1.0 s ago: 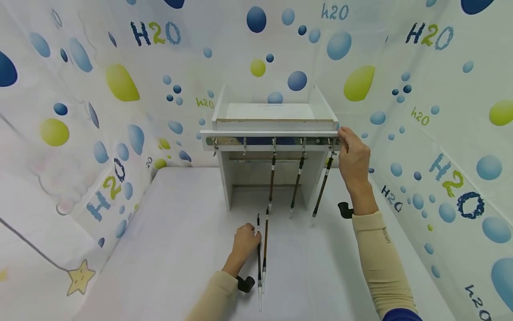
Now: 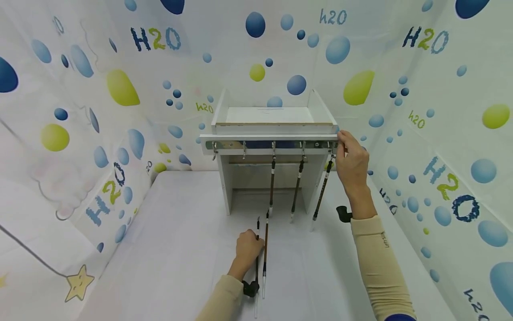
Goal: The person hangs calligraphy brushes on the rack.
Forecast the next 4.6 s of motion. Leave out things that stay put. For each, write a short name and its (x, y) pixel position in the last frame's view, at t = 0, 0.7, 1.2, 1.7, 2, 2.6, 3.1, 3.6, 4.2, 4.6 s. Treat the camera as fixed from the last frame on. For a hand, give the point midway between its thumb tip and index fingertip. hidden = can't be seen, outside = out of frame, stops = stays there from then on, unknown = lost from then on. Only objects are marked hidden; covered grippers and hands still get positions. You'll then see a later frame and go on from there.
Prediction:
black-handled calligraphy brush: (257, 263) (253, 252) (251, 239) (246, 227) (243, 221) (240, 213) (238, 212) stops
left hand: (253, 242) (250, 231) (247, 220) (243, 206) (240, 201) (236, 191) (234, 187) stops

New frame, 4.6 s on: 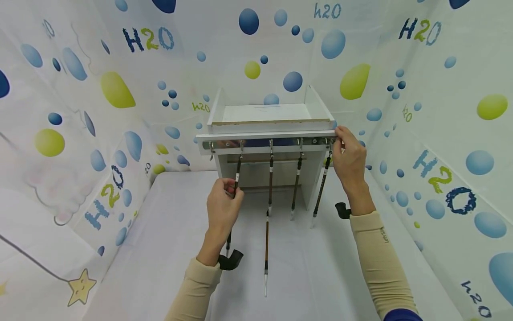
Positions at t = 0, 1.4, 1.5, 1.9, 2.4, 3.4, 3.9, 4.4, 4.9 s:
black-handled calligraphy brush: (232, 210) (228, 207) (228, 207) (232, 207) (239, 201) (245, 188) stops
left hand: (230, 187) (229, 184) (229, 185) (231, 188) (235, 186) (239, 179) (240, 179) (237, 181) (245, 203)

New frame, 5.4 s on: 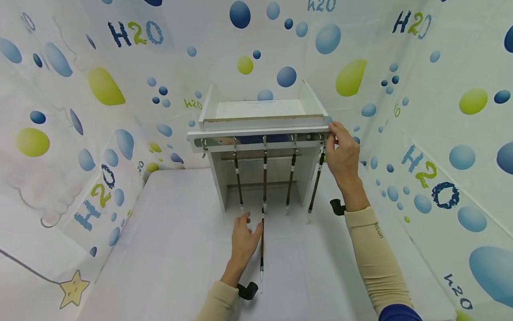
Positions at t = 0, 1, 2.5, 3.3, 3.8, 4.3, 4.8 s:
brown-handled calligraphy brush: (262, 248) (262, 249) (257, 243) (255, 238) (253, 234) (248, 228) (243, 220)
left hand: (249, 218) (258, 234) (253, 232) (252, 228) (249, 223) (243, 218) (238, 213)

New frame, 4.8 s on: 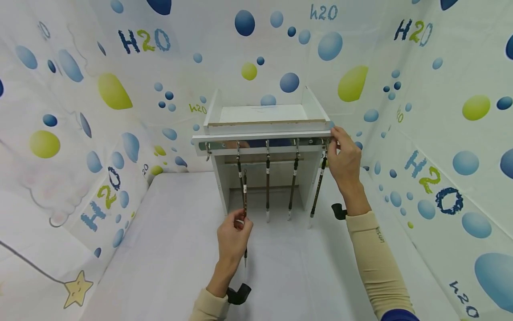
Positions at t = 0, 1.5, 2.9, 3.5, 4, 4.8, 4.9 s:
brown-handled calligraphy brush: (245, 222) (221, 211) (217, 213) (216, 213) (216, 213) (216, 207) (216, 205)
left hand: (240, 216) (213, 203) (209, 203) stops

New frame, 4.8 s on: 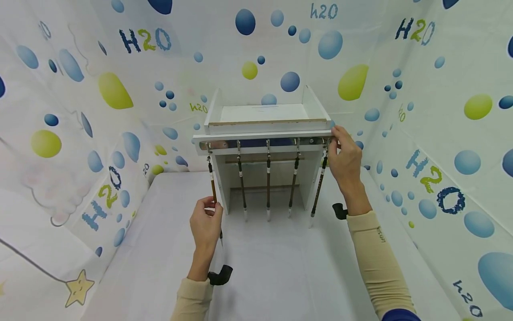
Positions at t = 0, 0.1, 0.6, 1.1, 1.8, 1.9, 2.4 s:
brown-handled calligraphy brush: (216, 206) (216, 204) (216, 196) (216, 191) (217, 191) (217, 191) hidden
left hand: (210, 201) (209, 200) (210, 197) (212, 193) stops

